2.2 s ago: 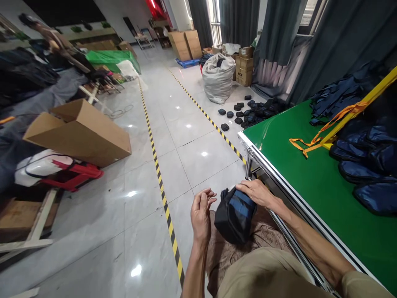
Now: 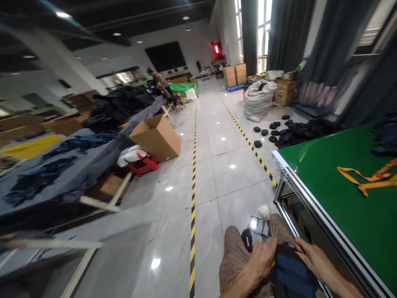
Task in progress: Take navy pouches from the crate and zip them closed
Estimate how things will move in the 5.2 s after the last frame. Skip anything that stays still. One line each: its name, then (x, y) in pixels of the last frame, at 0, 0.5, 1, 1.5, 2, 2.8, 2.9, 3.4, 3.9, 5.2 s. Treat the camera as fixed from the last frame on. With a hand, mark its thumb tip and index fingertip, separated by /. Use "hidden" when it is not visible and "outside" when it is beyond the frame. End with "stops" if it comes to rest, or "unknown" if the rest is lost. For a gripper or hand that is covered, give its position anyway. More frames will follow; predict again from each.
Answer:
navy zip pouch: (293, 273) (307, 181) hidden hidden hidden hidden hidden hidden hidden hidden
navy zip pouch: outside outside outside (368, 240) (314, 242) (299, 259) (298, 261) (285, 252) (289, 259) (260, 207)
left hand: (275, 256)/(280, 251) (268, 235)/(264, 230) unknown
right hand: (290, 254)/(298, 255) (338, 196)/(330, 190) outside outside (317, 236)/(311, 238) (300, 239)/(306, 261) (298, 239)/(305, 261) (290, 237)/(298, 257) (288, 243)/(295, 258) (257, 209)/(261, 216)

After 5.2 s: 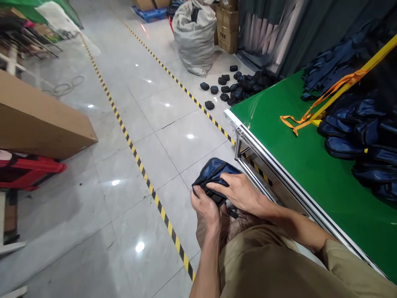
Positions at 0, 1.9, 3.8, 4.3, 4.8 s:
navy zip pouch: (215, 178) (227, 175) (228, 186) (221, 210) (252, 226)
left hand: (198, 183)/(207, 184) (216, 162)/(218, 170) unknown
right hand: (211, 184)/(217, 187) (228, 156)/(233, 168) (232, 178)/(233, 184) (222, 172)/(238, 179) (238, 205)/(256, 207)

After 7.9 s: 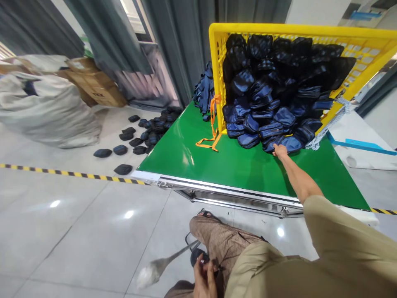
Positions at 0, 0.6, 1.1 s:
navy zip pouch: (272, 145) (236, 179) (198, 253)
left hand: (208, 263)/(202, 256) (219, 246)/(220, 242) (192, 246)/(200, 256)
right hand: (270, 144)/(271, 146) (242, 186)/(249, 191) (227, 241)/(221, 236)

